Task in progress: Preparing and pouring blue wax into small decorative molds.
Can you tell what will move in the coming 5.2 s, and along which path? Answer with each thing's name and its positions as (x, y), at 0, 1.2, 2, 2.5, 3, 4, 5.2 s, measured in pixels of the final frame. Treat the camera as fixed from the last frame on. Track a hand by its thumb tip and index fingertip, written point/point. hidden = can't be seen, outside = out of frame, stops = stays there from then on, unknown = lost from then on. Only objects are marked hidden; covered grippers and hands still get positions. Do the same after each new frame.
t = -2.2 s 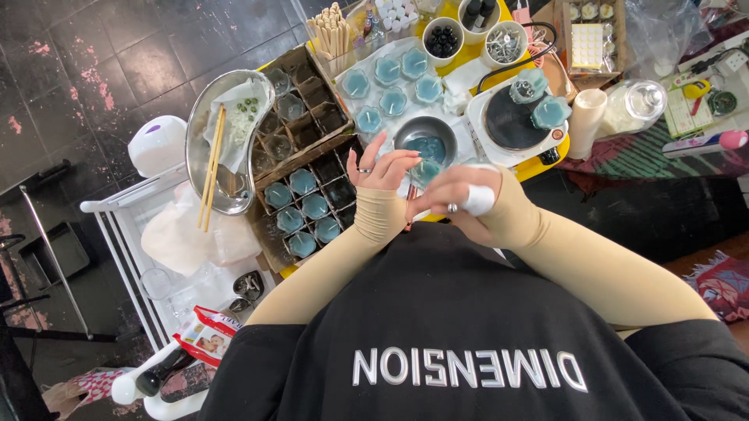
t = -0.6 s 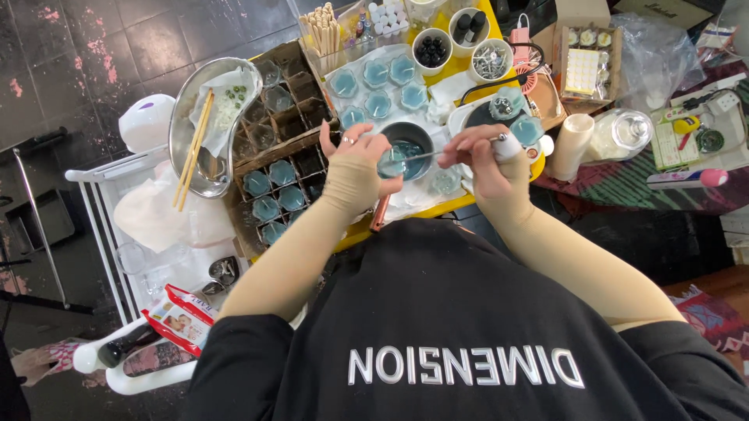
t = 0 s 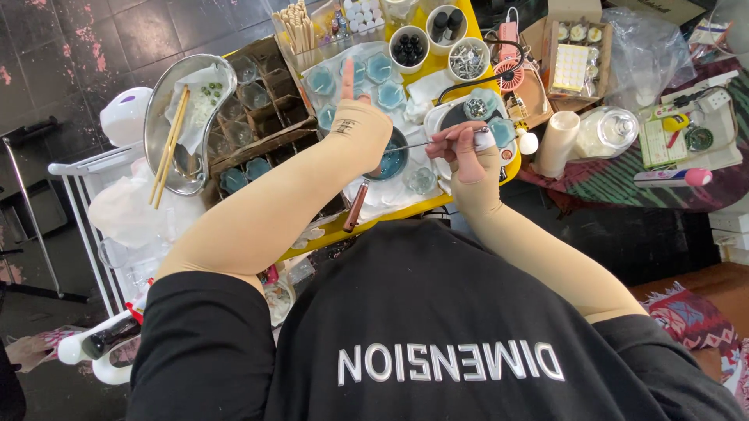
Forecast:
long thin metal spatula: (419, 145) (414, 144) (413, 146) (416, 154) (436, 160) (440, 154) (525, 141)
small faceted glass mold: hidden hidden hidden (363, 142) (351, 152) (351, 152) (371, 159)
left hand: (361, 166)/(354, 146) (350, 163)/(363, 131) (360, 168)/(364, 130) (368, 168)/(359, 127) (360, 174)/(343, 136) (358, 176)/(344, 134) (362, 171)/(378, 146)
right hand: (467, 131)/(456, 137) (443, 144)/(435, 153) (441, 144)/(432, 149) (444, 155)/(435, 157) (472, 164)/(460, 168) (470, 151)/(467, 136) (581, 147)/(584, 124)

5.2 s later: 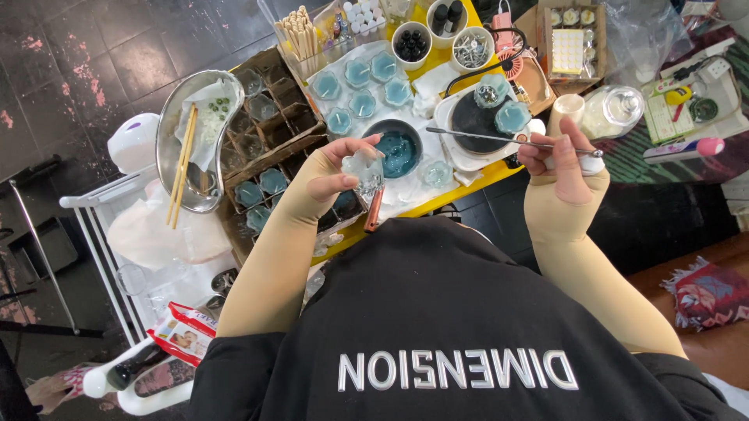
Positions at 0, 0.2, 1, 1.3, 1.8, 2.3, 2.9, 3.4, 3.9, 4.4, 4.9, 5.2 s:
long thin metal spatula: (513, 140) (542, 129) (613, 117) (612, 118) (676, 77) (678, 84) (654, 82) (566, 114) (455, 209) (421, 214) (411, 209) (421, 214)
small faceted glass mold: (363, 170) (394, 166) (463, 137) (461, 144) stops
small faceted glass mold: (513, 117) (513, 117) (513, 117) (513, 117) (513, 117) (583, 141) (595, 157) (441, 217) (373, 234) (350, 239) (343, 243) (361, 247)
left hand: (355, 183)/(369, 157) (394, 183)/(396, 157) (472, 160)/(458, 132) (473, 171)/(454, 138) (499, 169)/(497, 125) (497, 169)/(499, 136) (484, 176)/(468, 140) (428, 207)/(403, 176) (405, 215)/(379, 186) (402, 222)/(381, 189) (401, 223)/(385, 191) (406, 228)/(397, 198)
right hand: (568, 143)/(568, 120) (605, 128)/(604, 106) (692, 109)/(688, 85) (692, 107)/(684, 85) outside outside outside/(747, 60) (645, 101)/(635, 79) (482, 206)/(472, 212) (447, 218)/(425, 230) (434, 214)/(416, 218) (441, 221)/(421, 229)

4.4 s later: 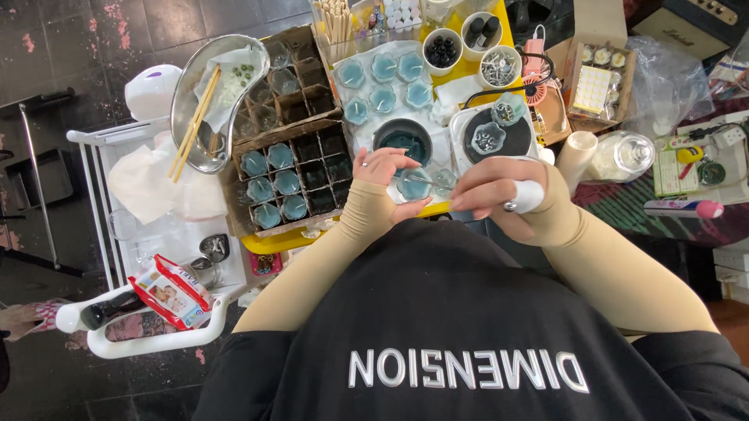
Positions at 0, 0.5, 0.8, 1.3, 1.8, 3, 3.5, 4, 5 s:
long thin metal spatula: (459, 192) (448, 186) (457, 194) (466, 190) (449, 210) (460, 192) (456, 188) (451, 190) (412, 214)
small faceted glass mold: (413, 184) (413, 185) (421, 192) (423, 195) (429, 191) (423, 184) (420, 188) (413, 186) (389, 187)
left hand: (427, 204)/(413, 168) (426, 205)/(417, 171) (429, 211)/(427, 180) (429, 219)/(430, 185) (434, 210)/(431, 178) (432, 202)/(426, 171) (429, 206)/(425, 175) (421, 205)/(418, 173) (397, 209)/(395, 174)
right hand: (482, 201)/(463, 206) (468, 196)/(454, 195) (473, 205)/(456, 206) (488, 195)/(481, 199) (464, 224)/(440, 226) (486, 198)/(481, 204) (492, 198)/(473, 203) (471, 197)/(468, 202) (426, 228)/(421, 233)

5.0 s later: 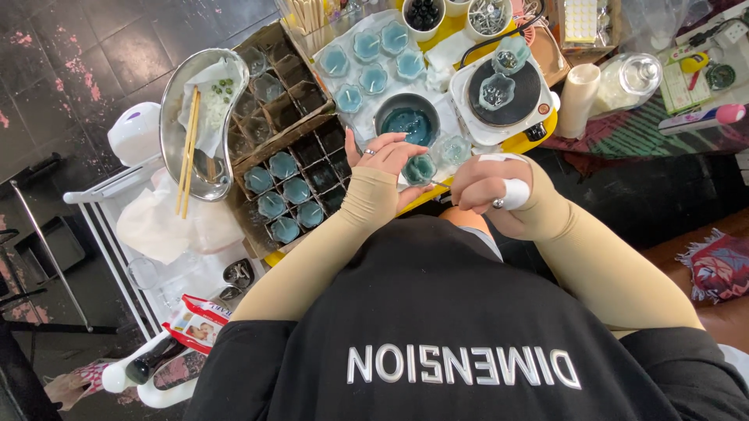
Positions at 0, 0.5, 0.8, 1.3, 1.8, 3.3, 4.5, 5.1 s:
long thin metal spatula: (456, 189) (454, 145) (459, 137) (461, 125) (481, 111) (481, 104) (468, 122) (455, 124)
small faceted glass mold: (419, 168) (408, 157) (407, 154) (403, 136) hidden (416, 120) hidden hidden
left hand: (431, 189)/(422, 153) (422, 179)/(402, 140) (419, 179)/(408, 141) (413, 160)/(404, 122) (390, 108)/(390, 110) (399, 138)/(413, 100) (402, 95)/(401, 96) (397, 97)/(400, 95)
right hand: (474, 200)/(473, 206) (478, 141)/(478, 152) (492, 126)/(484, 139) (495, 128)/(485, 134) (534, 100)/(518, 101) (540, 97)/(524, 96) (505, 129)/(495, 134) (475, 131)/(469, 137)

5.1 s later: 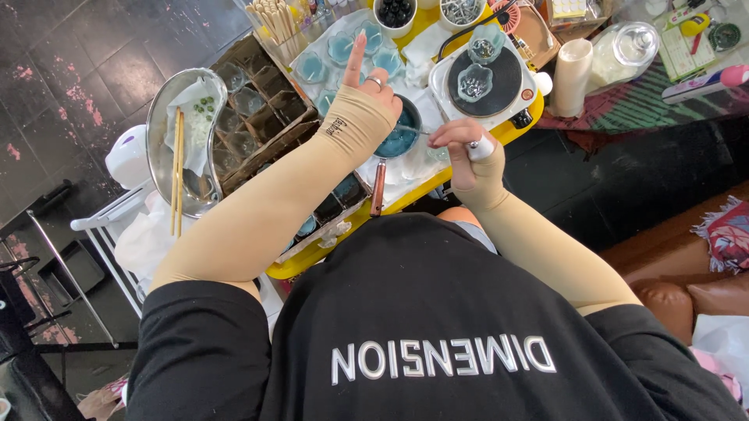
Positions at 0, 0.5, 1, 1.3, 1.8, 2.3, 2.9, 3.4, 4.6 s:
long thin metal spatula: (428, 133) (421, 141) (404, 170) (419, 174) (409, 161) (403, 155) (411, 160) (428, 181) (506, 158)
small faceted glass mold: hidden hidden (353, 137) (353, 136) (353, 137) (352, 136) (354, 138) (357, 139) (378, 134)
left hand: (374, 109)/(376, 107) (363, 129)/(367, 102) (353, 156)/(346, 120) (353, 155)/(346, 118) (353, 157)/(346, 119) (353, 155)/(345, 119) (357, 158)/(349, 120) (358, 159)/(349, 121) (386, 156)/(375, 116)
right hand: (449, 138)/(443, 145) (434, 147)/(428, 152) (431, 219)/(413, 217) (460, 222)/(430, 217) (419, 204)/(413, 196) (419, 215)/(398, 203) (433, 216)/(418, 206) (450, 230)/(441, 218) (535, 185)/(534, 174)

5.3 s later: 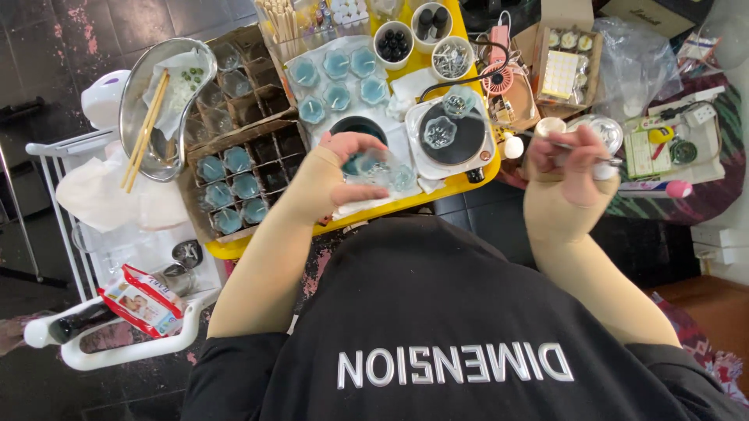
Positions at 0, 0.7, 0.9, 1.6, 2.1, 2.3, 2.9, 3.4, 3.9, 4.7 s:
long thin metal spatula: (548, 140) (620, 133) (622, 131) (616, 134) (617, 132) (618, 131) (600, 121) (603, 129) (604, 132) (520, 144)
small faceted glass mold: (373, 167) (478, 141) (482, 141) (517, 142) stops
left hand: (384, 201)/(381, 158) (475, 166)/(471, 129) (476, 168)/(474, 130) (481, 89)/(466, 78) (479, 93)/(462, 97) (476, 94)/(462, 72) (437, 205)/(408, 178) (439, 194)/(413, 182) (439, 193)/(412, 182) (417, 205)/(407, 171)
right hand: (599, 153)/(584, 127) (709, 156)/(695, 131) (704, 153)/(687, 128) (703, 147)/(683, 125) (703, 146)/(683, 124) (703, 141)/(681, 119) (688, 116)/(661, 108) (693, 123)/(665, 115) (690, 126)/(663, 118) (606, 117)/(568, 128)

